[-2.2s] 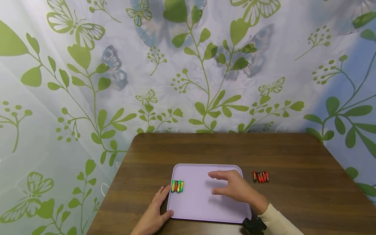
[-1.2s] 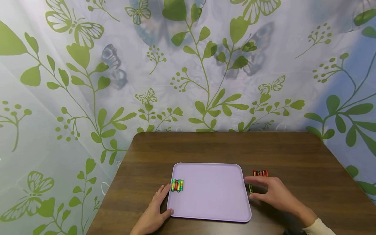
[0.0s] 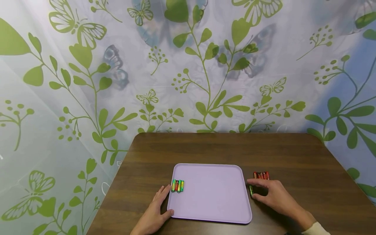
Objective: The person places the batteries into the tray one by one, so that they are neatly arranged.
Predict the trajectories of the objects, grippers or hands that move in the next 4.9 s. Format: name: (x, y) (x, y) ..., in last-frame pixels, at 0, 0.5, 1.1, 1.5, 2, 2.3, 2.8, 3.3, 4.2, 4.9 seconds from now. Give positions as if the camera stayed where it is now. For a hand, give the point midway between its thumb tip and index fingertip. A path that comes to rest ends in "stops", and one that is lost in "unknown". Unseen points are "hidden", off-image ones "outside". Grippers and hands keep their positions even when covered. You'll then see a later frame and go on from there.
green and yellow battery: (251, 191) (241, 185) (217, 182) (202, 183) (190, 184) (187, 185) stops
right hand: (252, 190) (243, 186) (219, 182) (204, 183) (192, 185) (187, 186) (185, 186) (189, 184) (220, 181) (259, 177)

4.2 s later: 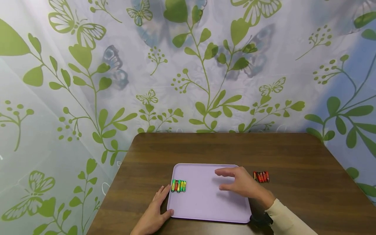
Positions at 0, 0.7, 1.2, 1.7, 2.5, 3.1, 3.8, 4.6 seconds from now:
red and black battery: (267, 176) (267, 176) (267, 176) (268, 176) (264, 175) (228, 177) (199, 182) (187, 186)
right hand: (220, 181) (259, 177) (273, 176) (269, 175) (263, 176) (230, 178) (201, 183) (187, 187)

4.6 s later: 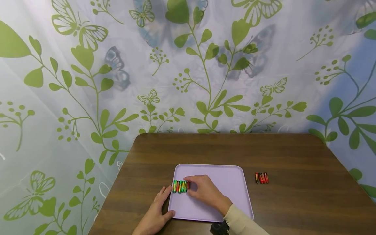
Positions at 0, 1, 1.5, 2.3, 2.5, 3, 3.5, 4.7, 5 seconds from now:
red and black battery: (266, 178) (266, 178) (266, 178) (266, 178) (266, 178) (266, 178) (266, 178) (262, 178) (251, 179)
right hand: (189, 187) (197, 184) (210, 181) (238, 181) (247, 180) (266, 178) (268, 176) (264, 178) (253, 179)

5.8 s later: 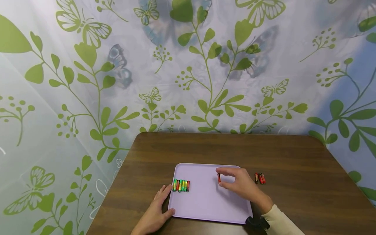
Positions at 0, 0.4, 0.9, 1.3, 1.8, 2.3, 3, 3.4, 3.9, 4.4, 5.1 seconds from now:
red and black battery: (219, 178) (205, 180) (193, 183) stops
right hand: (221, 178) (206, 181) (194, 184) (191, 186) (194, 185) (206, 183) (233, 180) (252, 178) (267, 176) stops

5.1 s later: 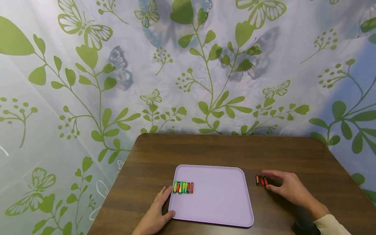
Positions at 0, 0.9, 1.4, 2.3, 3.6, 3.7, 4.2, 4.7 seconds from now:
red and black battery: (266, 181) (226, 182) (209, 184) (194, 187) stops
right hand: (266, 180) (228, 183) (210, 184) (194, 187) (209, 184) (213, 183) (235, 180) (255, 179)

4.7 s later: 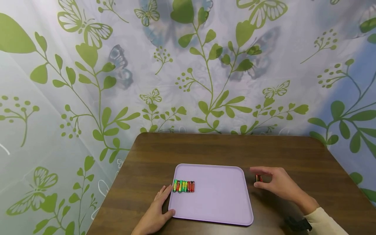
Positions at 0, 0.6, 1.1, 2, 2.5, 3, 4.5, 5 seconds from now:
red and black battery: (261, 178) (261, 178) (261, 181) (247, 182) (229, 180) (211, 181) (196, 186) (196, 187)
right hand: (255, 179) (263, 179) (262, 179) (248, 181) (232, 179) (213, 181) (197, 186) (204, 184)

